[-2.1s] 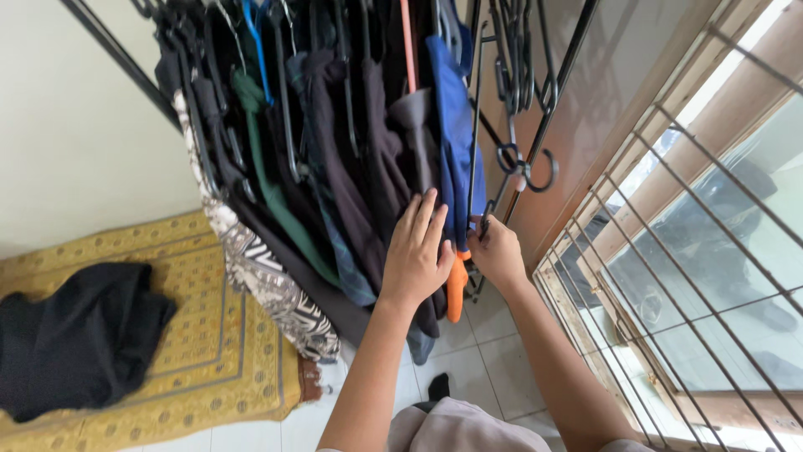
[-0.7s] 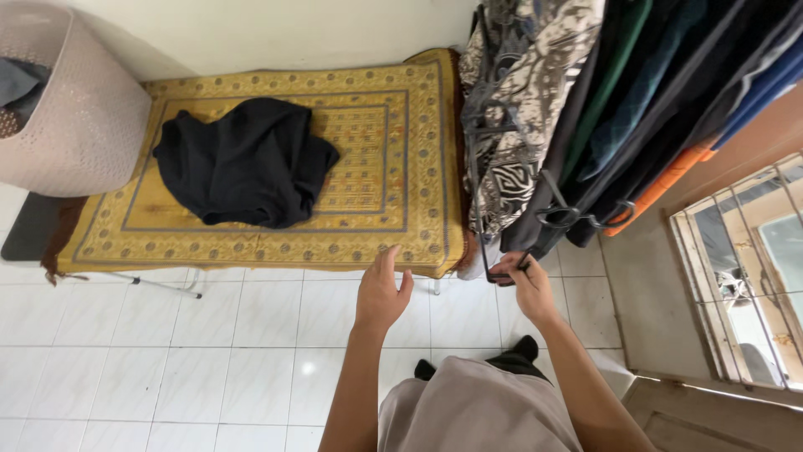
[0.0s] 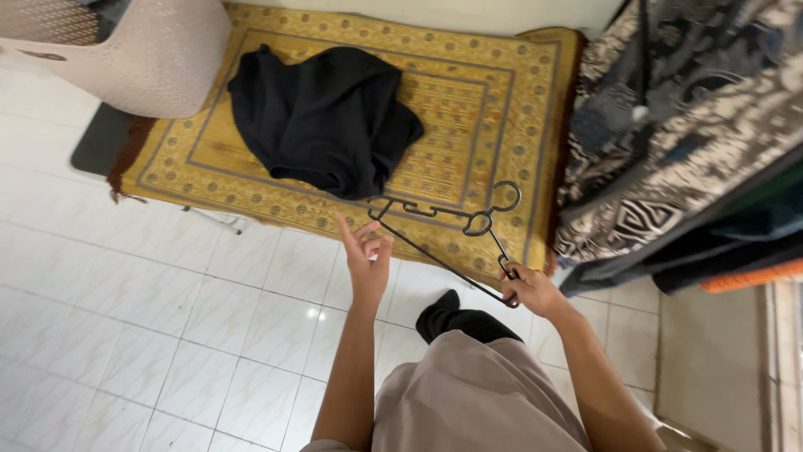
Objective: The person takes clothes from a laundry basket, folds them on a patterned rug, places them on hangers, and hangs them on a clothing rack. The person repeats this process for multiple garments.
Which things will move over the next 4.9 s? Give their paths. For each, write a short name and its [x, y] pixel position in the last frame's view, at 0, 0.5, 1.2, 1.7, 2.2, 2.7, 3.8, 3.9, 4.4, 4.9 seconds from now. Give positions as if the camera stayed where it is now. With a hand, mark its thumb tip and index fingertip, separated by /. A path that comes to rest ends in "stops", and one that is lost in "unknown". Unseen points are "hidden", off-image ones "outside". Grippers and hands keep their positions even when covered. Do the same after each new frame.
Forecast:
black plastic hanger: [454, 226] [402, 201] [369, 175] [369, 94] [374, 62] [372, 61] [320, 99] [309, 96] [303, 79] [304, 73]
black shirt: [322, 122] [322, 122] [322, 122] [323, 110] [326, 95] [337, 101] [328, 92] [325, 89] [325, 88] [305, 76]
left hand: [388, 239]/[337, 217] [344, 220]/[323, 204] [299, 189]/[284, 167] [293, 123]/[291, 129] [297, 91]/[300, 103] [299, 112]/[299, 116] [297, 87]/[304, 86] [297, 86]/[303, 85] [296, 81]/[301, 83] [273, 49]/[276, 51]
right hand: [511, 285]/[503, 279] [462, 219]/[455, 222] [402, 188]/[415, 198] [375, 141]/[375, 151] [320, 122]/[324, 112] [355, 123]/[353, 124] [341, 115]/[347, 108] [334, 111]/[338, 100] [310, 91]/[311, 89] [315, 84]/[317, 90]

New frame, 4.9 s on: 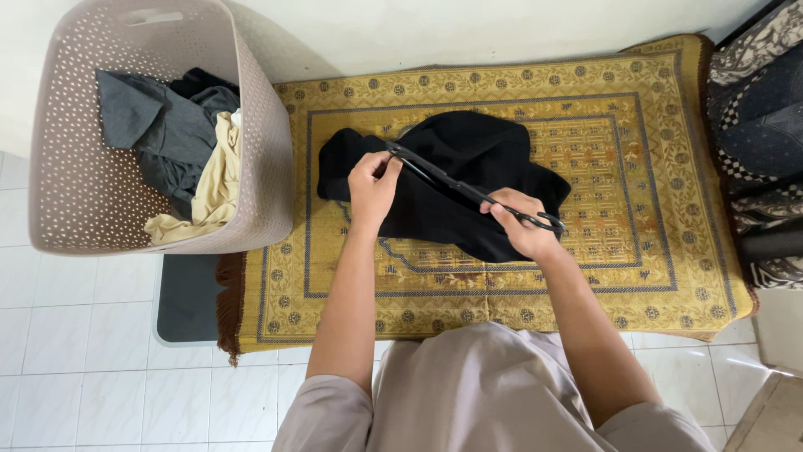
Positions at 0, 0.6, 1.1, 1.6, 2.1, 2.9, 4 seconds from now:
black plastic hanger: [464, 188] [452, 193] [465, 211] [457, 222] [457, 276] [468, 258] [512, 303]
black shirt: [445, 182] [447, 180] [444, 178] [444, 175] [449, 185] [455, 191] [492, 239]
left hand: [400, 158]/[399, 156] [379, 156]/[382, 153] [387, 174]/[387, 168] [459, 215]/[455, 210] [419, 253]/[423, 235] [420, 237]/[410, 249] [495, 318]/[476, 298]
right hand: [493, 205]/[486, 207] [480, 212]/[481, 214] [468, 217]/[475, 218] [451, 225]/[458, 201] [485, 280]/[486, 232] [494, 271]/[499, 253] [553, 305]/[557, 294]

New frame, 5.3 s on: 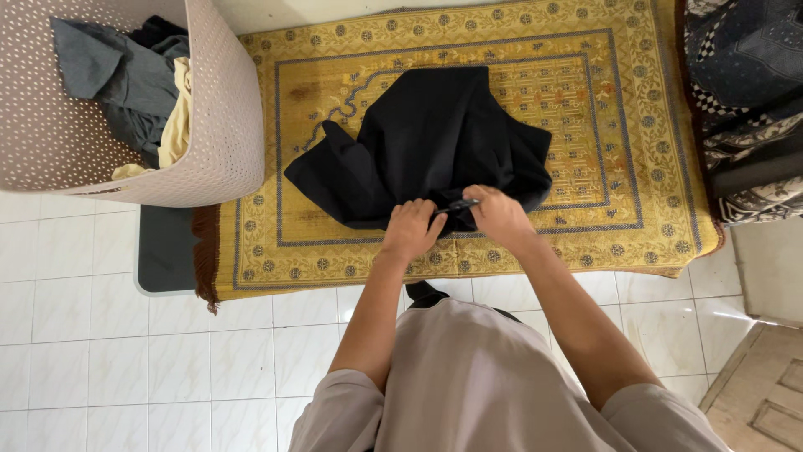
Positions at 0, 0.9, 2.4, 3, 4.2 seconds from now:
black plastic hanger: [457, 206] [469, 294] [496, 412] [593, 445] outside
black shirt: [429, 148] [436, 192] [488, 343] outside outside
left hand: [443, 215]/[430, 216] [442, 301]/[435, 277] [477, 431]/[452, 416] outside/[537, 442] outside
right hand: [474, 199]/[470, 193] [494, 280]/[486, 264] [517, 424]/[520, 409] outside/[615, 449] outside

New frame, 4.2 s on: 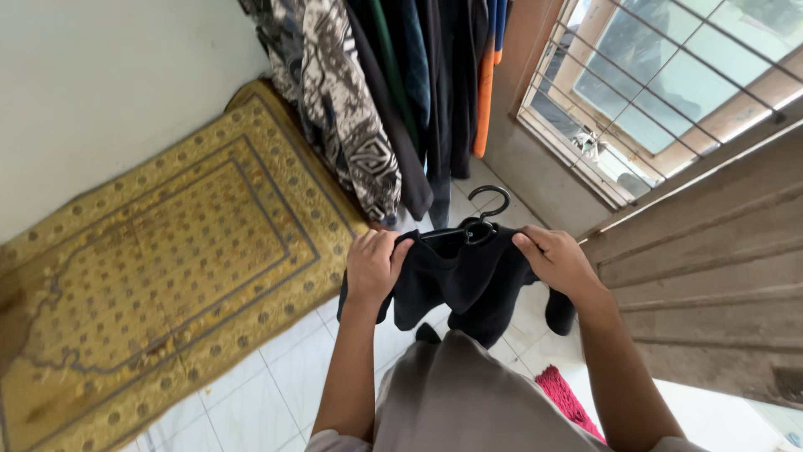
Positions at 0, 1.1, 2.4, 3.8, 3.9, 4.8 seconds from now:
black plastic hanger: [469, 230] [531, 76] outside outside outside outside
black shirt: [462, 276] [501, 167] [515, 105] [501, 39] [497, 35] [491, 26]
left hand: [410, 241]/[398, 240] [478, 91]/[469, 67] [488, 48]/[484, 30] outside outside outside
right hand: [513, 239]/[524, 242] [559, 87]/[559, 88] [554, 26]/[554, 15] outside outside outside

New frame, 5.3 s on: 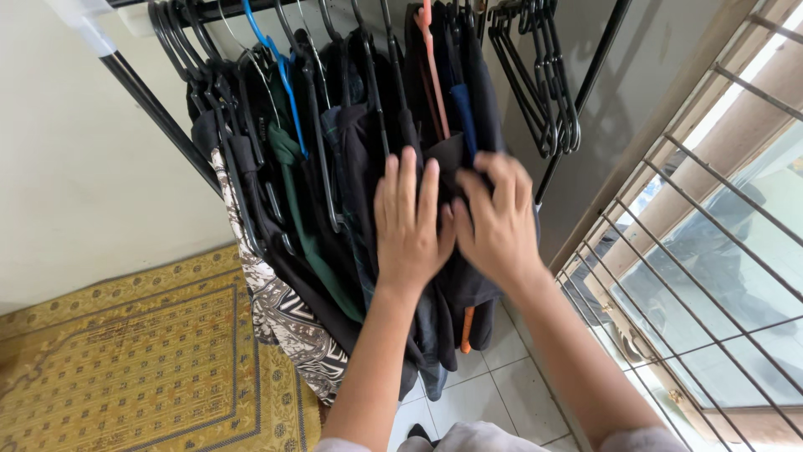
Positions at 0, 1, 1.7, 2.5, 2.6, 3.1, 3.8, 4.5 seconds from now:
left hand: [442, 204]/[429, 163] [380, 340]/[368, 303] outside outside outside outside outside outside
right hand: [460, 205]/[464, 178] [455, 338]/[456, 325] outside outside outside outside outside outside

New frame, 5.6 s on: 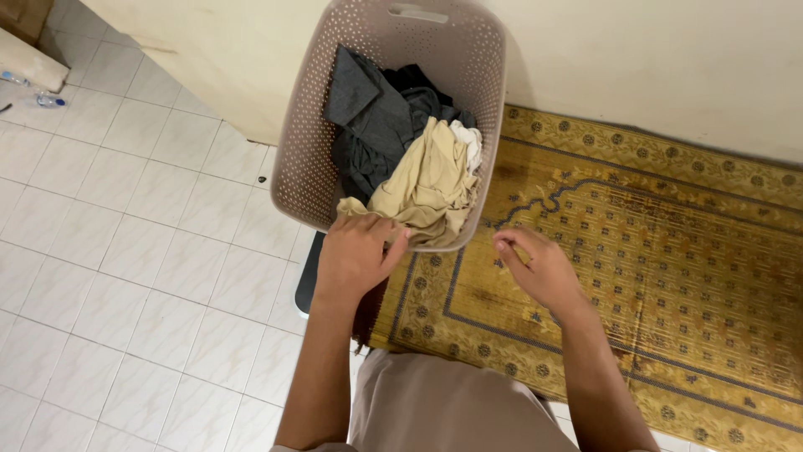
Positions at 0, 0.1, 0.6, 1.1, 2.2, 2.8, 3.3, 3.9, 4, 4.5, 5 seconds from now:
grey garment: [374, 116] [374, 116] [374, 116] [377, 108] [373, 89] [362, 124] [550, 173] [581, 294] [591, 319] [622, 353] [731, 278]
left hand: [403, 231]/[386, 232] [395, 223]/[381, 220] [356, 158]/[349, 141] [363, 165]/[366, 144] [377, 120]/[361, 67] [356, 122]/[351, 83] [403, 215]/[399, 162] [528, 325]/[524, 247] [543, 347]/[541, 264] [561, 331]/[558, 312] [635, 234]/[644, 223]
right hand: [499, 245]/[498, 238] [499, 238]/[498, 232] [399, 171]/[406, 161] [382, 161]/[398, 129] [399, 66]/[398, 66] [373, 142]/[404, 78] [585, 173]/[642, 149] [597, 296]/[633, 276] [595, 315]/[628, 292] [648, 358]/[675, 332] [784, 291]/outside

